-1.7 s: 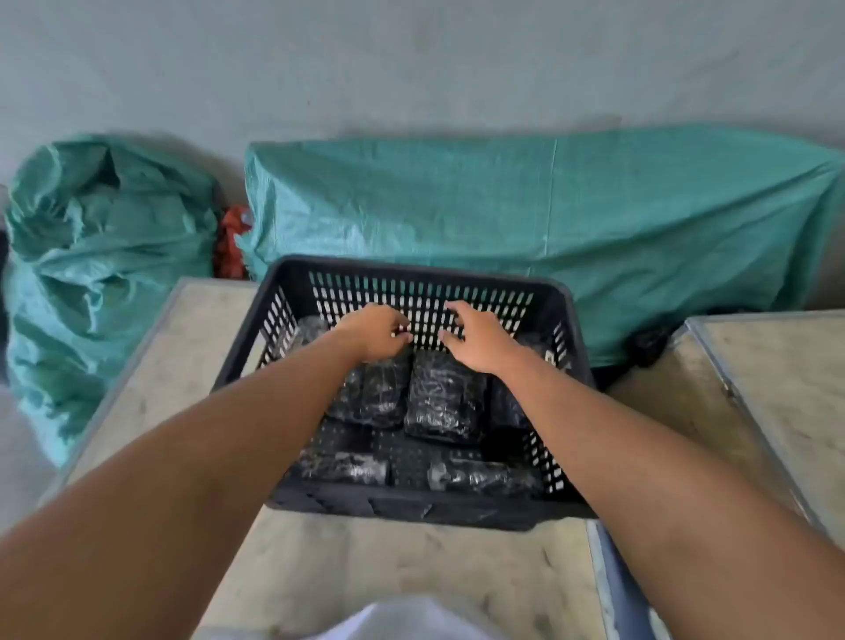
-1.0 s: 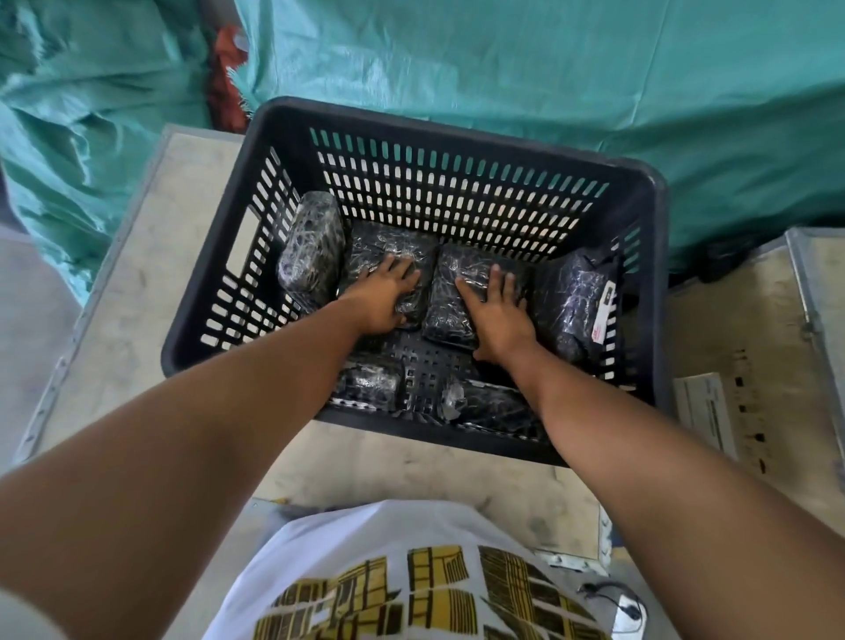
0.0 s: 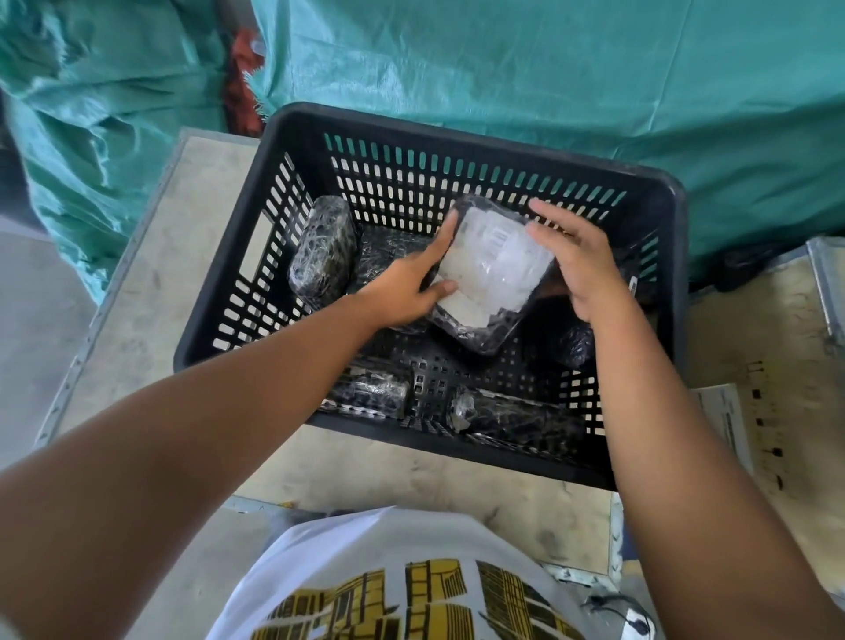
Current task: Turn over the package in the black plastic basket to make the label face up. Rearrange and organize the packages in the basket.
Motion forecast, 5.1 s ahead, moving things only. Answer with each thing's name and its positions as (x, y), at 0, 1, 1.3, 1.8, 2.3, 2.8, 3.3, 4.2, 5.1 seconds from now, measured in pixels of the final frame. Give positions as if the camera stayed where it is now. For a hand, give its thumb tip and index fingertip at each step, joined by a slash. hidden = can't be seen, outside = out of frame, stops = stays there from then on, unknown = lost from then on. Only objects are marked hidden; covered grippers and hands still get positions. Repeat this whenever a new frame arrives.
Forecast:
black wrapped package with white label: (488, 274) (488, 301) (476, 344) stops
black package with red-printed white label: (576, 337) (576, 337) (588, 318) (565, 310) (605, 293) (552, 285) (529, 275) (526, 328) (497, 434)
plastic-wrapped package with white label: (515, 420) (515, 420) (515, 420) (515, 420) (515, 420) (515, 420) (515, 420) (515, 420) (514, 381)
left hand: (455, 282)/(454, 212) (442, 336)/(457, 287) (443, 336)/(457, 288) (437, 335)/(454, 292) (531, 351)/(541, 257) (503, 268)/(483, 148) (475, 248)/(497, 213) (475, 315)/(477, 261) (470, 387)/(508, 343)
right hand: (524, 228)/(525, 202) (499, 277)/(516, 242) (549, 304)/(580, 255) (530, 299)/(559, 253) (585, 263)/(617, 239) (573, 234)/(595, 198) (507, 301)/(534, 244) (517, 323)/(540, 258) (540, 395)/(521, 343)

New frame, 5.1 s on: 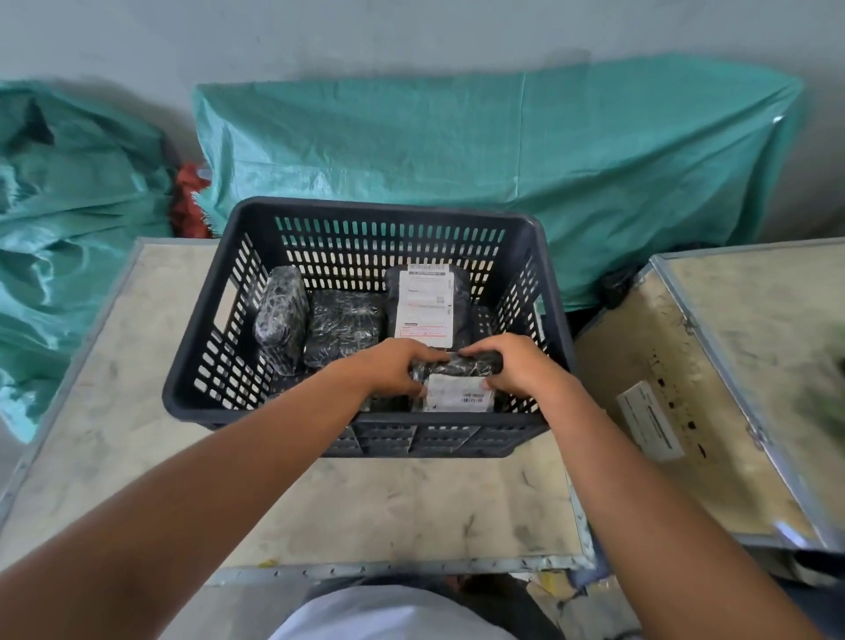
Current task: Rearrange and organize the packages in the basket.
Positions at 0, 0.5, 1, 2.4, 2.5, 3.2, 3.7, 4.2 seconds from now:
plastic-wrapped package with white label: (457, 380) (444, 357) (455, 289) (434, 296) (434, 296) (440, 301) stops
left hand: (423, 392)/(447, 352) (414, 341)/(426, 306) (403, 295)/(417, 233) (417, 317)/(406, 273) (418, 318)/(408, 276) (252, 278)/(243, 244) (219, 321)/(211, 268) (218, 319)/(222, 268)
right hand: (481, 389)/(457, 351) (470, 351)/(453, 324) (495, 256)/(479, 228) (433, 329)/(460, 277) (433, 331)/(461, 281) (354, 290)/(369, 239) (331, 377)/(326, 325) (343, 364)/(319, 319)

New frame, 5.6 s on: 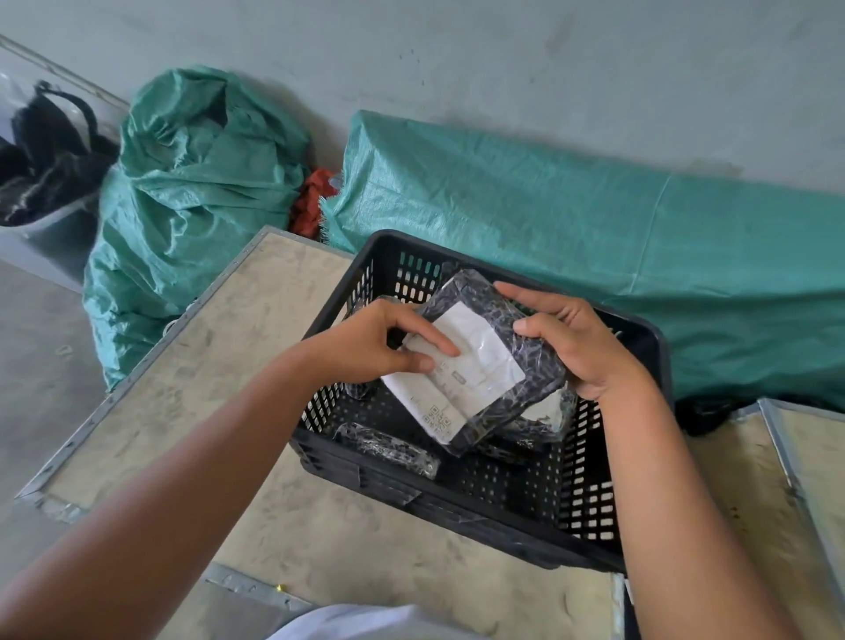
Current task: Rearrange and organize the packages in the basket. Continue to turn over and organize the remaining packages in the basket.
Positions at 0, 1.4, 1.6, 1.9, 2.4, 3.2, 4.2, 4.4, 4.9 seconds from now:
black wrapped package with white label: (475, 362) (430, 358) (429, 359) (427, 359) (416, 355) (396, 362) stops
plastic-wrapped package with white label: (359, 387) (359, 387) (359, 387) (359, 387) (359, 387) (362, 332) (408, 319) (423, 293) (420, 333)
left hand: (433, 365)/(456, 349) (402, 379)/(410, 346) (399, 375)/(396, 347) (389, 384)/(396, 375) (417, 318)/(421, 284) (332, 338)/(345, 292) (391, 333)/(416, 295) (409, 309)/(424, 273) (413, 355)/(420, 312)

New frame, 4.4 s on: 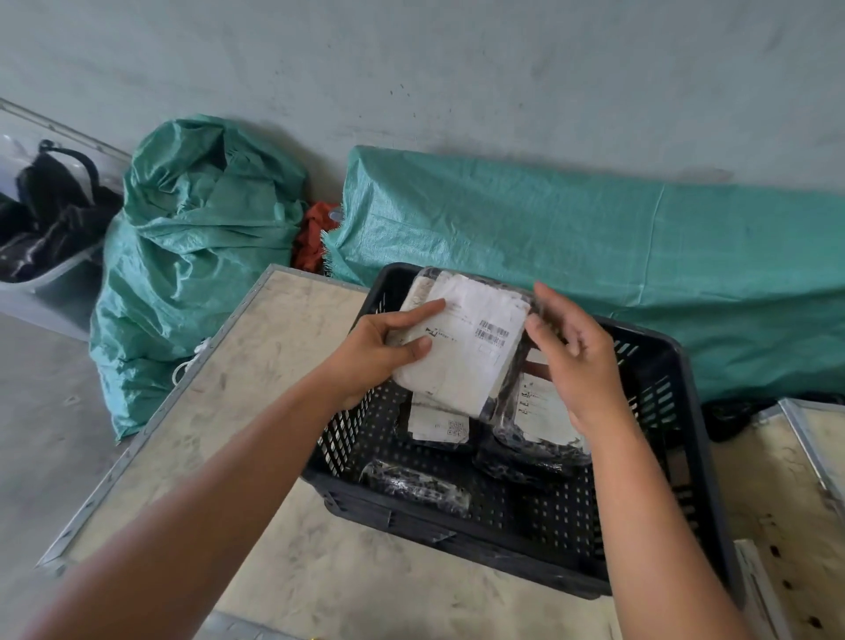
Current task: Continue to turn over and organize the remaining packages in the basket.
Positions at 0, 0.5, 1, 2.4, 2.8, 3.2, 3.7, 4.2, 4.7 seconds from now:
plastic-wrapped package with white label: (462, 343) (444, 369) (445, 379) (456, 408) stops
plastic-wrapped package with white label: (416, 487) (416, 487) (416, 487) (432, 485) (435, 466) (464, 423) (465, 389) (452, 369) (454, 368)
left hand: (430, 344)/(442, 306) (431, 385)/(434, 340) (422, 424)/(426, 355) (386, 495)/(415, 460) (399, 474)/(427, 430) (434, 418)/(448, 349) (427, 393)/(433, 326) (438, 386)/(430, 338) (439, 403)/(432, 342)
right hand: (525, 319)/(533, 284) (452, 399)/(477, 352) (451, 413)/(476, 372) (456, 492)/(438, 479) (451, 478)/(442, 450) (505, 403)/(499, 383) (480, 411)/(522, 346) (442, 404)/(480, 352) (449, 403)/(481, 361)

